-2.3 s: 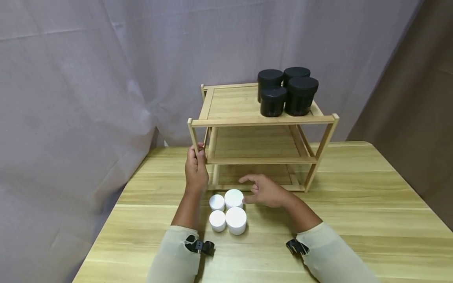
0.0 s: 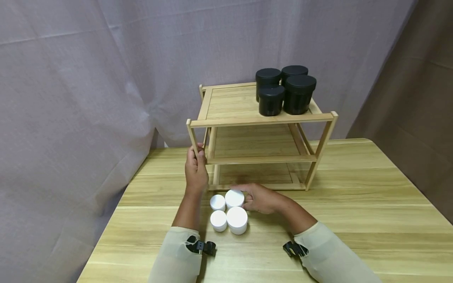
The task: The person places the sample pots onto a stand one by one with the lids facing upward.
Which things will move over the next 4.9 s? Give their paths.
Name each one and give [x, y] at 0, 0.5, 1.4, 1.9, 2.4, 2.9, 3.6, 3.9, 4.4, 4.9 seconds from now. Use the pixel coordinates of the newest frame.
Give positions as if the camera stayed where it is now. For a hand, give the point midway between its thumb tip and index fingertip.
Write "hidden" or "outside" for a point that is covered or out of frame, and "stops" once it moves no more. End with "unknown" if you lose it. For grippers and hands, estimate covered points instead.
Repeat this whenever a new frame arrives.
large white sample pot: [235, 200] [236, 200] [242, 193] [244, 191] [247, 188] [249, 185] [251, 179] [251, 179] [249, 175] [246, 160]
right hand: [243, 197] [243, 198] [250, 192] [252, 189] [254, 186] [255, 183] [257, 177] [258, 177] [257, 173] [253, 159]

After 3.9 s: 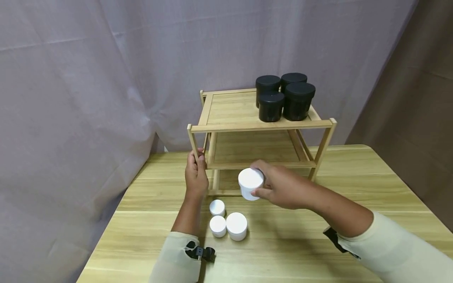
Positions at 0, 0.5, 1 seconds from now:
large white sample pot: [251, 184] [249, 180] [246, 165]
right hand: [257, 182] [257, 178] [253, 163]

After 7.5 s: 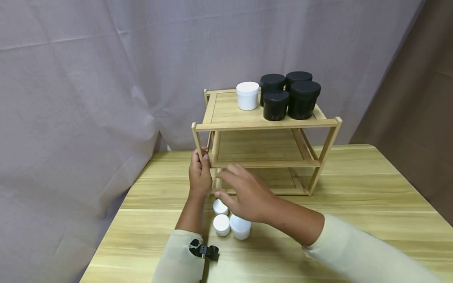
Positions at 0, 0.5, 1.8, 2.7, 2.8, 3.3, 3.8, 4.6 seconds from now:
large white sample pot: [241, 227] [241, 227] [241, 227] [240, 225] [241, 225] [242, 225] [246, 223] [247, 214]

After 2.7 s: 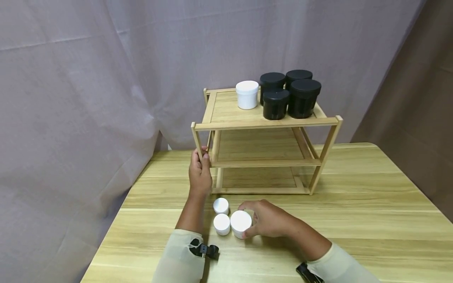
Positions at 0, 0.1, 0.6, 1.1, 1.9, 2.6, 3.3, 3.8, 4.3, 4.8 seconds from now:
large white sample pot: [241, 224] [241, 224] [242, 224] [246, 222] [247, 214] [246, 210] [246, 203] [245, 196] [246, 190] [242, 184]
right hand: [247, 224] [247, 223] [248, 221] [252, 220] [252, 213] [249, 209] [250, 202] [250, 194] [251, 187] [247, 181]

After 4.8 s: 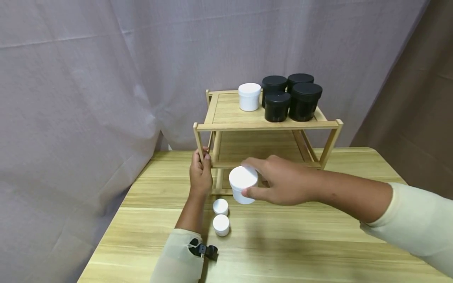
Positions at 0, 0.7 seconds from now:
large white sample pot: [243, 185] [239, 156]
right hand: [248, 182] [245, 157]

